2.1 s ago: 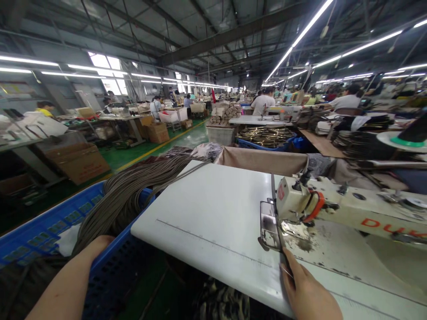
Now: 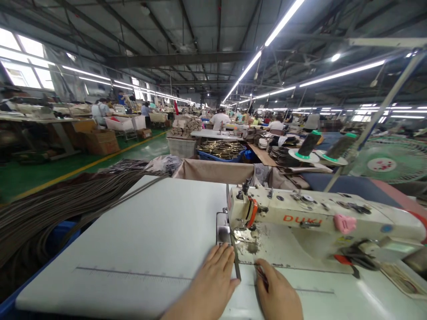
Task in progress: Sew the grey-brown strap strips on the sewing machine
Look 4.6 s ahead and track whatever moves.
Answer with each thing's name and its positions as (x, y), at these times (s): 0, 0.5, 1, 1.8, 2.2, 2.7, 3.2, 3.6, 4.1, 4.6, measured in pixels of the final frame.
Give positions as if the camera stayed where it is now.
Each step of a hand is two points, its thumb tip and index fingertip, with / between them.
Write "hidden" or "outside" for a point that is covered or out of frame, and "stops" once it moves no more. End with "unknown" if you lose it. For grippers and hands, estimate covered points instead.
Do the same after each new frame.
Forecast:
grey-brown strap strip: (234, 245) (232, 238) (229, 220) (227, 212) (226, 204) (215, 199) (206, 205) (210, 213) (204, 227) (191, 238)
left hand: (238, 279)/(237, 251) (238, 275)/(235, 248) (233, 259)/(234, 239) (226, 233)/(232, 229) (230, 225)/(236, 220) (225, 230)/(226, 230) (222, 239)/(224, 239) (232, 254)/(232, 252) (231, 277)/(236, 257) (235, 284)/(242, 265)
right hand: (262, 273)/(256, 260) (263, 276)/(256, 261) (263, 275)/(256, 262) (262, 275)/(256, 263) (263, 276)/(257, 266) (264, 277)/(257, 266) (264, 276)/(257, 266) (264, 278)/(257, 267) (264, 279)/(257, 269) (289, 308)/(279, 303)

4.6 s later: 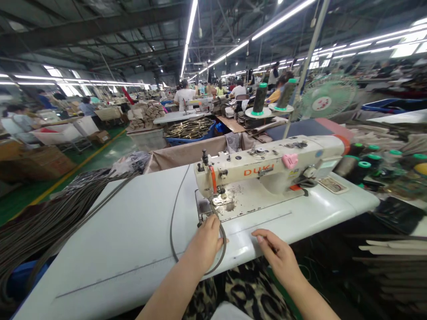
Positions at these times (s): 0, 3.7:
right hand: (260, 236)/(254, 235) (316, 263)/(310, 264)

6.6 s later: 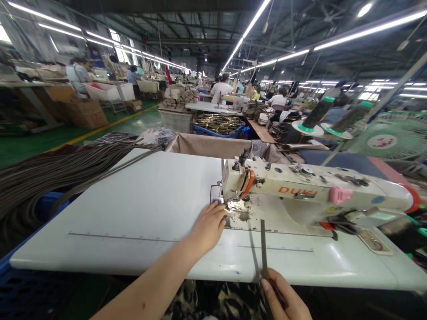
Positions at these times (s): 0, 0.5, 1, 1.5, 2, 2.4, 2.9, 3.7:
grey-brown strap strip: (222, 182) (222, 177) (223, 173) (223, 169) (207, 170) (190, 181) (180, 186) (126, 177)
grey-brown strap strip: (264, 258) (234, 242) (229, 228) (228, 226) (227, 219) (225, 215) stops
small dark thread snips: hidden hidden (237, 246) (237, 243) (237, 235) (212, 227) (201, 221) (230, 244)
right hand: (261, 282)/(258, 268) (238, 259)/(236, 239) (233, 242)/(229, 230) (233, 238)/(229, 227) (229, 230)/(227, 228) (211, 218)/(205, 227) (201, 212)/(196, 225) (230, 237)/(228, 222)

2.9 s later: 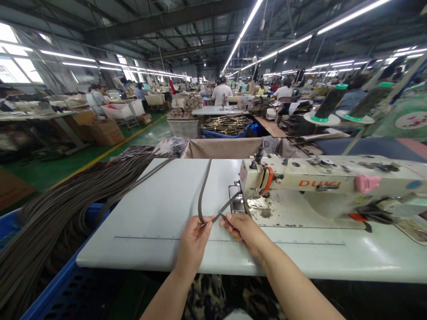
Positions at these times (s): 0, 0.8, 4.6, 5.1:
grey-brown strap strip: (202, 189) (153, 186) hidden hidden
small dark thread snips: (225, 220) (256, 241) (274, 236) (272, 235)
left hand: (211, 223)/(210, 221) (107, 219)/(113, 214) (253, 234)/(252, 218) (251, 229)/(250, 213)
right hand: (225, 211)/(221, 224) (254, 235)/(251, 220) (274, 234)/(266, 223) (274, 237)/(267, 224)

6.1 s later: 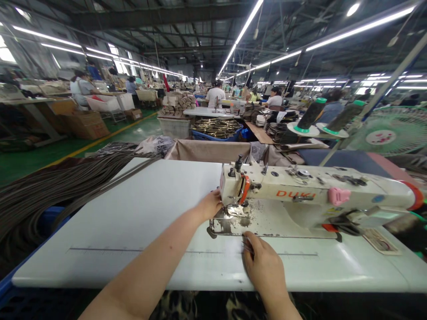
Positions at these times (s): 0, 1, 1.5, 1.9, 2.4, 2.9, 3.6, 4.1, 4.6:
grey-brown strap strip: (221, 185) (205, 180) (203, 190) (206, 193) (190, 207) (190, 204) (227, 252) stops
small dark thread snips: (248, 246) (248, 246) (248, 247) (248, 248) (265, 256) outside outside outside outside
left hand: (224, 202)/(230, 200) (218, 211)/(219, 211) (221, 224)/(224, 222) (227, 230)/(228, 228) (230, 258)/(229, 234) (229, 243)/(229, 234) (230, 247)/(231, 240) unknown
right hand: (251, 247)/(245, 233) (253, 248)/(245, 235) (252, 249)/(245, 238) (252, 250)/(245, 239) (259, 250)/(253, 243) outside outside outside outside

